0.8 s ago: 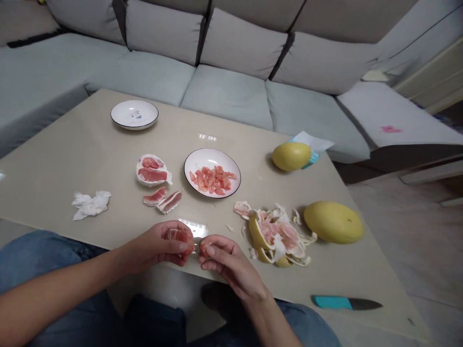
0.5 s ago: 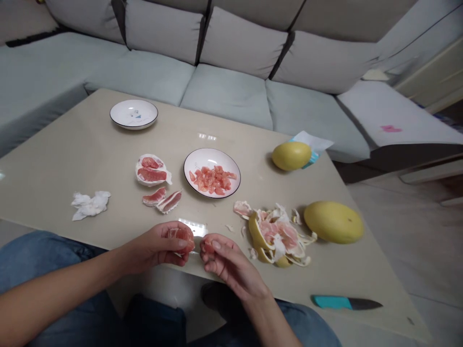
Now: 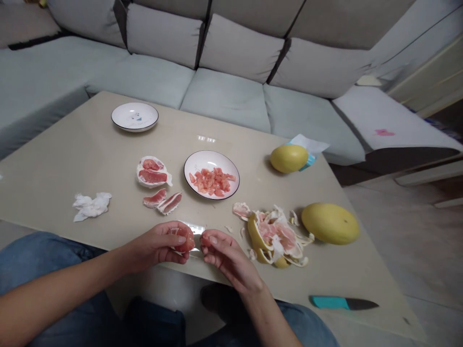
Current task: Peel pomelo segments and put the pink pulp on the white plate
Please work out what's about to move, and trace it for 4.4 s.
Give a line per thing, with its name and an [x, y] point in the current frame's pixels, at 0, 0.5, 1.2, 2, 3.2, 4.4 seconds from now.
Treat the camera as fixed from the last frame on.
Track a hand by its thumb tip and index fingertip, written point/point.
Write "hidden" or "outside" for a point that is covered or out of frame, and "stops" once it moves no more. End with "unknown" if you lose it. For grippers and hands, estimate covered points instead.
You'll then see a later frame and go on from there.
pink pomelo segment: [184, 241] [175, 236] [185, 249] [187, 249] [181, 229] [181, 226]
small piece of pink pulp: [206, 239] [221, 191] hidden hidden hidden hidden
small piece of pink pulp: hidden hidden hidden [202, 249] [222, 193] hidden
left hand: [188, 241]/[190, 238] [189, 238]/[186, 235] [195, 260]/[190, 248] [194, 251]/[191, 245] [183, 229]/[181, 222] [182, 222]/[186, 219]
right hand: [209, 237]/[203, 236] [222, 188]/[221, 185] [196, 252]/[194, 248] [203, 247]/[203, 245] [222, 195]/[218, 189] [212, 219]/[205, 217]

